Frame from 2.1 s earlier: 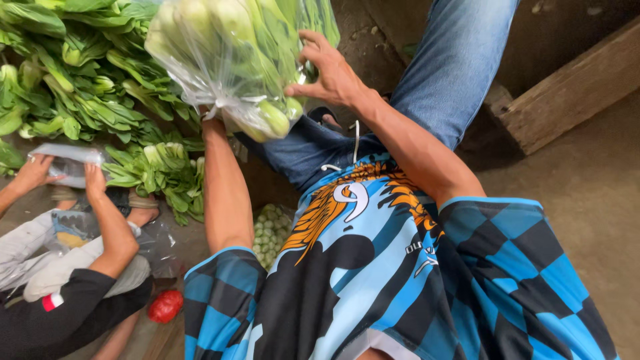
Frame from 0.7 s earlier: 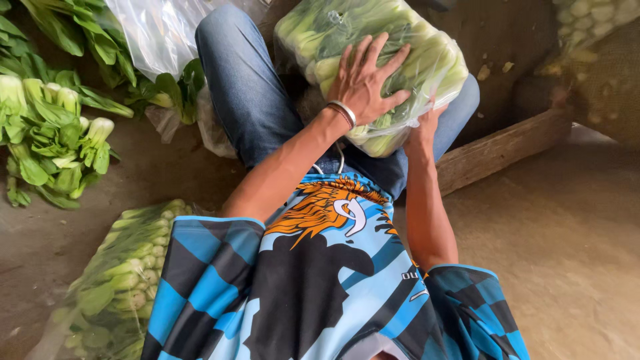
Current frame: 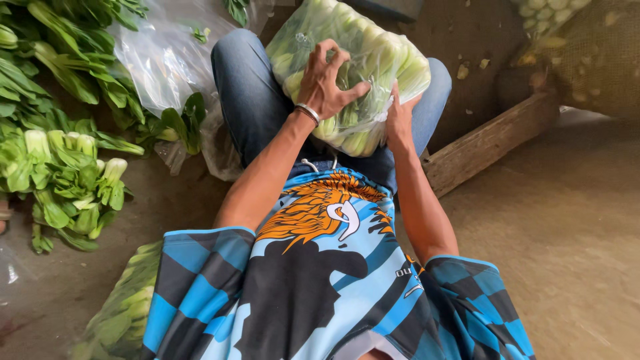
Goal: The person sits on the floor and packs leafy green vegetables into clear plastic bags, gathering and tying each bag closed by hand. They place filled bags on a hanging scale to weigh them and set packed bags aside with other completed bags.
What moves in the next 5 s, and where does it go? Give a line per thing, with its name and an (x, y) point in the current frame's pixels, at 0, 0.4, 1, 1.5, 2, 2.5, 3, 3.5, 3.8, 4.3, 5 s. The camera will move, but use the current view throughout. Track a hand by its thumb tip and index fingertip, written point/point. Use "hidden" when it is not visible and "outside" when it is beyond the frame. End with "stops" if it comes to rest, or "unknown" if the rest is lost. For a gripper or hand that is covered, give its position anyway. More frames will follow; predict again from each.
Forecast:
tied clear bag of bok choy: (350, 75) (379, 78) (376, 81) (335, 83) (358, 80) (357, 60) (316, 83) (413, 191) (451, 166) (563, 43) outside
left hand: (370, 83)/(349, 55) (353, 55)/(334, 59) (338, 46)/(329, 36) (341, 120)/(330, 87) (303, 44)/(290, 37) (287, 29)/(279, 30) (263, 51)/(270, 52) (313, 86)/(326, 94) (284, 97)/(297, 106) outside/(362, 0) outside
right hand: (394, 72)/(422, 66) (376, 65)/(414, 62) (370, 56)/(415, 55) (401, 55)/(414, 52) (398, 97)/(409, 97) (375, 69)/(376, 80) (282, 124)/(298, 131) (449, 226)/(476, 218) (476, 176)/(469, 150) (492, 95)/(477, 84) outside

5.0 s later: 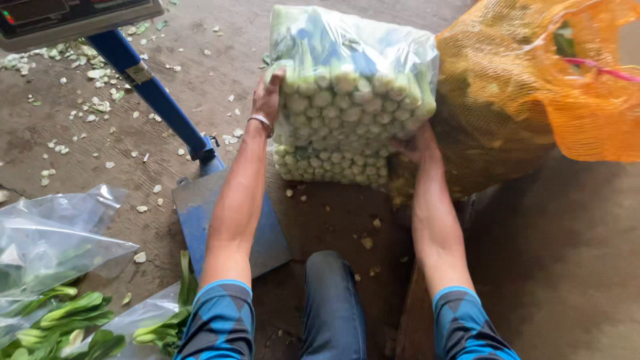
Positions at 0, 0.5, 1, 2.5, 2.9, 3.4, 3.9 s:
tied clear bag of bok choy: (352, 82) (349, 99) outside stops
left hand: (290, 39)/(290, 37) (248, 78)/(239, 74) (218, 326)/(192, 324) outside outside outside outside
right hand: (412, 88)/(392, 92) (420, 126)/(407, 131) (346, 291)/(359, 293) outside outside outside outside

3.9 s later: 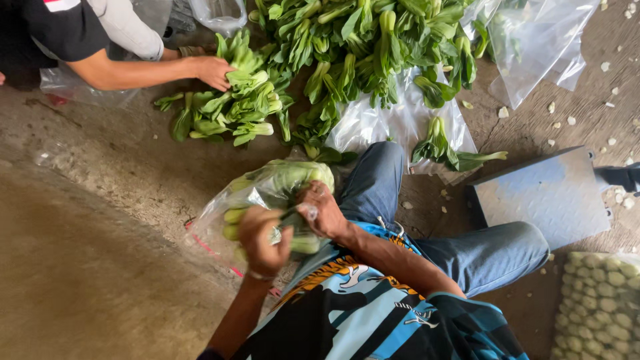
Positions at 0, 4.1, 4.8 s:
open clear bag of bok choy: (268, 208) (617, 237) (625, 238)
right hand: (301, 210)/(302, 209) outside (542, 264)/(544, 259)

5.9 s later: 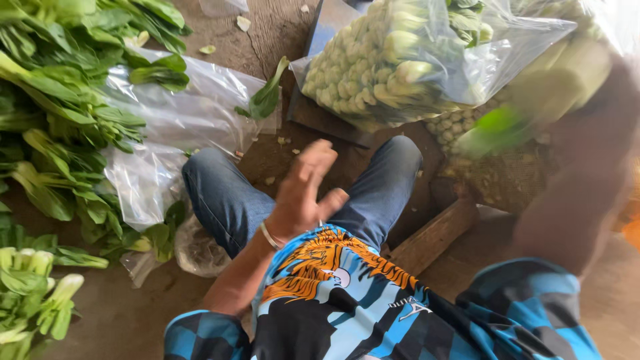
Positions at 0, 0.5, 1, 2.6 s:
bunch of bok choy: (530, 105) (455, 12) (455, 14) hidden
left hand: (341, 195)/(329, 158) (237, 189)/(214, 180) (235, 186)/(213, 178) unknown
right hand: (518, 98)/(576, 36) outside outside (321, 200)/(322, 193)

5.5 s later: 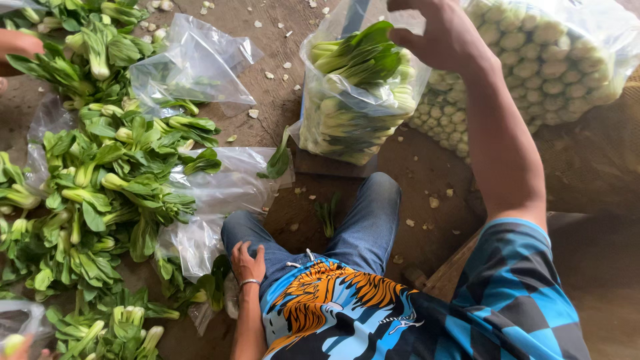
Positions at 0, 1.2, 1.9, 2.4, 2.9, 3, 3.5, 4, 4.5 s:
left hand: (264, 238)/(249, 233) (263, 244)/(250, 240) (258, 257)/(248, 253) (264, 246)/(254, 244) (263, 243)/(252, 241) (262, 243)/(252, 241) (261, 243)/(251, 241) (260, 241)/(250, 240) (309, 158)/(296, 135)

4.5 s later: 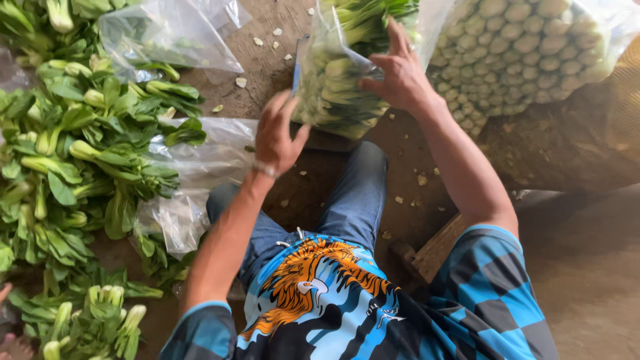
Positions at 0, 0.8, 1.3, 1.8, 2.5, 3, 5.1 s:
open clear bag of bok choy: (355, 68) (355, 57) (358, 83) (303, 193) (324, 184) (334, 191) (303, 185)
left hand: (306, 129)/(294, 103) outside (293, 30)/(315, 40) (232, 183)/(264, 194) (211, 154)/(221, 163) unknown
right hand: (361, 85)/(367, 62) outside (478, 34)/(446, 17) (437, 118)/(422, 144) (410, 140)/(400, 156) (409, 146)/(405, 170) (291, 176)/(285, 153)

